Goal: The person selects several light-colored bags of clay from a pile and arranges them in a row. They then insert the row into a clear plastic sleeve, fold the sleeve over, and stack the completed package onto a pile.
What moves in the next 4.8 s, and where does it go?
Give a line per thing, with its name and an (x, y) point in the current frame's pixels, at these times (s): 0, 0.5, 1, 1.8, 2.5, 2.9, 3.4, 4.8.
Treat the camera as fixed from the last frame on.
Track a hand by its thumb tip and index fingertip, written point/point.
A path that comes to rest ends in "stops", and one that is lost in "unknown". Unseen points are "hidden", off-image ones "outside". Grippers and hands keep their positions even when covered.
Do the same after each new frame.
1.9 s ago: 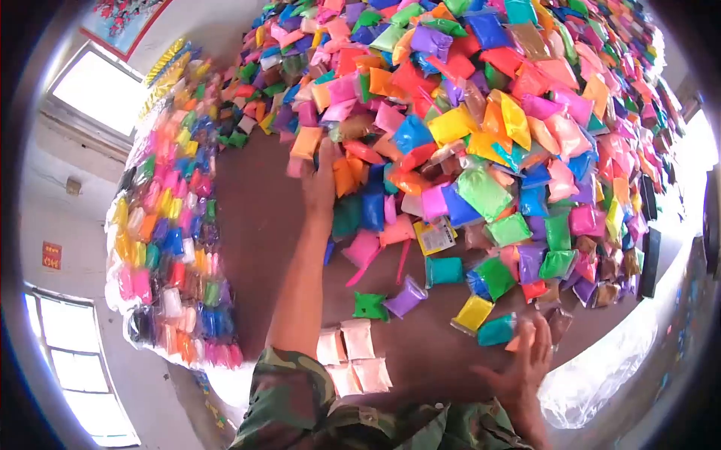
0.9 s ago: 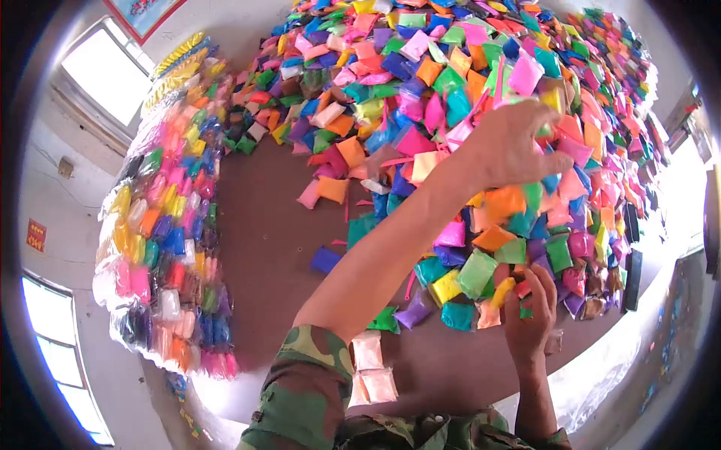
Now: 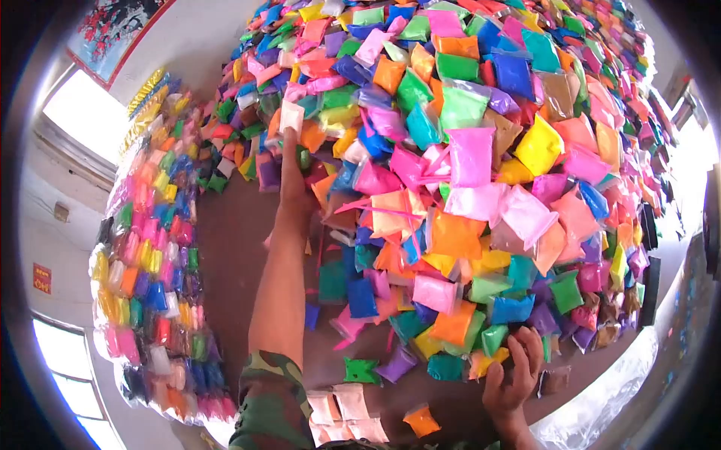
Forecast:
left hand: (291, 131)/(311, 133) (483, 77)/(426, 32) (556, 268)/(600, 189) (280, 166)/(281, 169) (443, 84)/(395, 49) (556, 202)/(553, 131) (453, 337)/(435, 330) (273, 180)/(275, 185)
right hand: (495, 364)/(511, 341) (498, 364)/(515, 342) (520, 367)/(546, 338) (494, 371)/(540, 335) (501, 373)/(536, 335) (508, 367)/(535, 338) (511, 366)/(528, 351) (484, 420)/(489, 413)

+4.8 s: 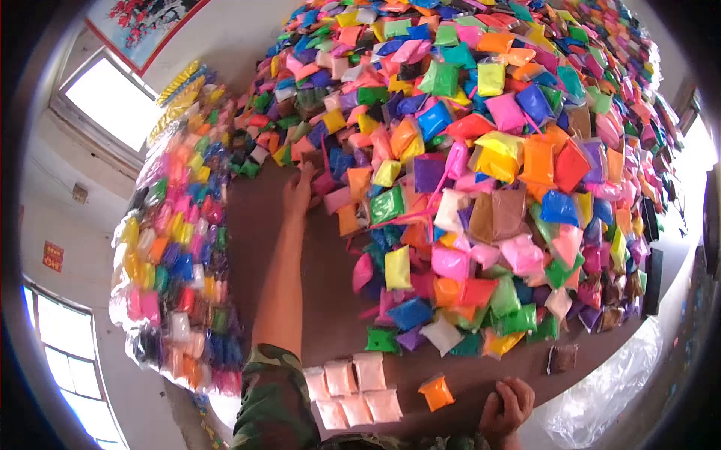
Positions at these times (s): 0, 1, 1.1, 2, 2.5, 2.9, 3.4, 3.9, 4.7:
orange clay bag: (436, 393) (436, 393) (436, 393) (436, 393) (440, 390) (434, 394) (478, 352) (534, 163) (534, 163)
left hand: (309, 164)/(308, 171) (549, 153)/(524, 81) (554, 184)/(553, 105) (410, 363)/(401, 338) (443, 407)/(440, 390) (431, 417)/(434, 408) (481, 411)/(491, 409) (395, 357)/(369, 296) (471, 280)/(463, 211)
right hand: (495, 396)/(500, 388) (494, 396)/(499, 388) (496, 396)/(499, 390) (496, 396)/(500, 392) (496, 395)/(499, 391) (495, 394)/(497, 392) (496, 400)/(500, 401) (489, 391)/(542, 369) (506, 301)/(521, 246)

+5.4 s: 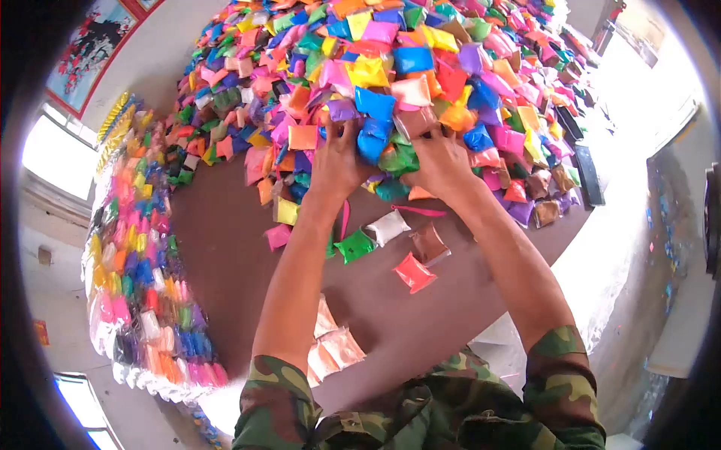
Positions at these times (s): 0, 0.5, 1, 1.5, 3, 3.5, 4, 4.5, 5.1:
group of pale peach clay bags: (331, 344) (331, 344) (331, 344) (331, 344) (298, 355) (286, 348) (280, 351) (278, 361) (278, 361)
clear plastic sleeve: hidden hidden hidden hidden hidden hidden (596, 337) (547, 340) (469, 349)
left hand: (377, 163)/(356, 114) (329, 164)/(307, 128) (327, 237)/(291, 197) (314, 244)/(298, 201) (378, 339)/(359, 320) (339, 350)/(321, 333) (314, 357)/(290, 334) (431, 403)/(431, 391) (417, 402)/(413, 399)
right hand: (411, 183)/(411, 136) (421, 191)/(415, 170) (540, 242)/(546, 236) (565, 285)/(567, 283) (597, 326)/(599, 320) (600, 337)/(602, 330) (617, 357)/(618, 350) (568, 396)/(563, 394) (532, 348)/(540, 324)

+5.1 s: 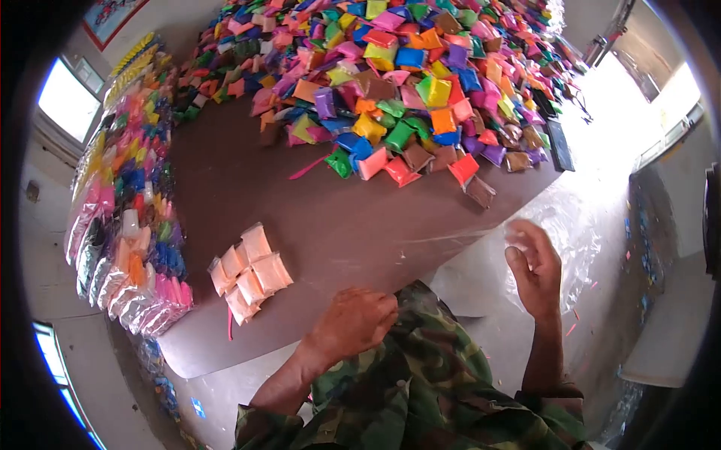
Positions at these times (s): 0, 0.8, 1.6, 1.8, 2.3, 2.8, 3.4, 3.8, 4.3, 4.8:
clear plastic sleeve: (445, 256) (386, 259) (411, 254) (405, 263) (355, 230) (371, 243) (368, 248) (358, 250) (374, 269) (372, 266)
left hand: (391, 318)/(387, 313) (339, 297)/(344, 283) (357, 298)/(360, 287) (361, 308)/(356, 299) (362, 316)/(357, 311) (393, 311)/(390, 310) (407, 344)/(399, 319) (398, 340)/(390, 317) (346, 241)/(339, 209) (365, 215)/(359, 203)
right hand: (509, 250)/(514, 227) (445, 271)/(436, 260) (458, 258)/(456, 256) (463, 268)/(459, 263) (431, 227)/(445, 197) (416, 203)/(403, 208) (400, 193)/(392, 196) (395, 193)/(391, 193) (380, 207)/(376, 202) (377, 214)/(372, 206)

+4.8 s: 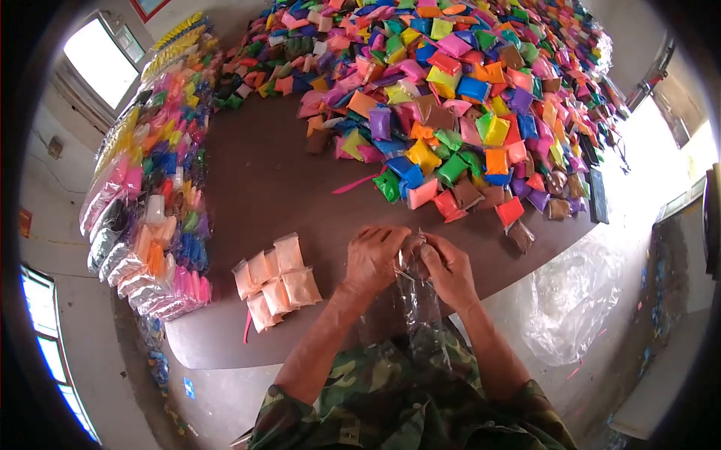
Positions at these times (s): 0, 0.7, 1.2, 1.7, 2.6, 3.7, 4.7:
clear plastic sleeve: (408, 298) (397, 299) (392, 294) (385, 268) (377, 237) (378, 238) (371, 240)
left hand: (408, 246)/(405, 233) (395, 244)/(389, 235) (362, 242)/(358, 233) (374, 279)/(370, 264) (400, 290)/(392, 252) (404, 311)/(420, 288) (394, 294)/(394, 262)
right hand: (421, 248)/(416, 238) (415, 249)/(414, 245) (418, 238)/(416, 236) (404, 202)/(404, 206) (414, 301)/(425, 268) (416, 310)/(430, 279) (414, 311)/(425, 281)

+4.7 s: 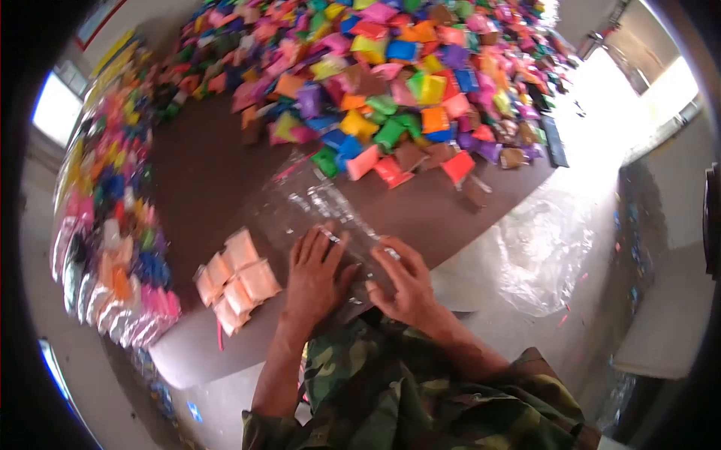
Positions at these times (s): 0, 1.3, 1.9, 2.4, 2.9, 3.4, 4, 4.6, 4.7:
clear plastic sleeve: (315, 219) (311, 239) (304, 222) (313, 219) (317, 225) (321, 239) (329, 232) (317, 217) (317, 217)
pale peach clay bag: hidden (248, 285) (367, 263) (382, 261) (383, 262) (377, 267) stops
pale peach clay bag: hidden hidden (241, 294) (241, 294) (241, 294) (236, 290) (303, 263) (355, 253) (355, 257)
left hand: (351, 270)/(344, 237) (260, 296)/(247, 279) (353, 281)/(347, 265) (361, 281)/(363, 268) (365, 284)/(372, 270) (248, 288)/(228, 283) (295, 273)/(288, 260) (339, 268)/(342, 251) (337, 269)/(346, 252)
right hand: (374, 285)/(378, 251) (369, 276)/(377, 245) (369, 277)/(379, 242) (399, 260)/(387, 239) (397, 259)/(385, 246) (395, 259)/(384, 248) (397, 262)/(385, 247) (396, 262)/(387, 242) (396, 261)/(387, 241)

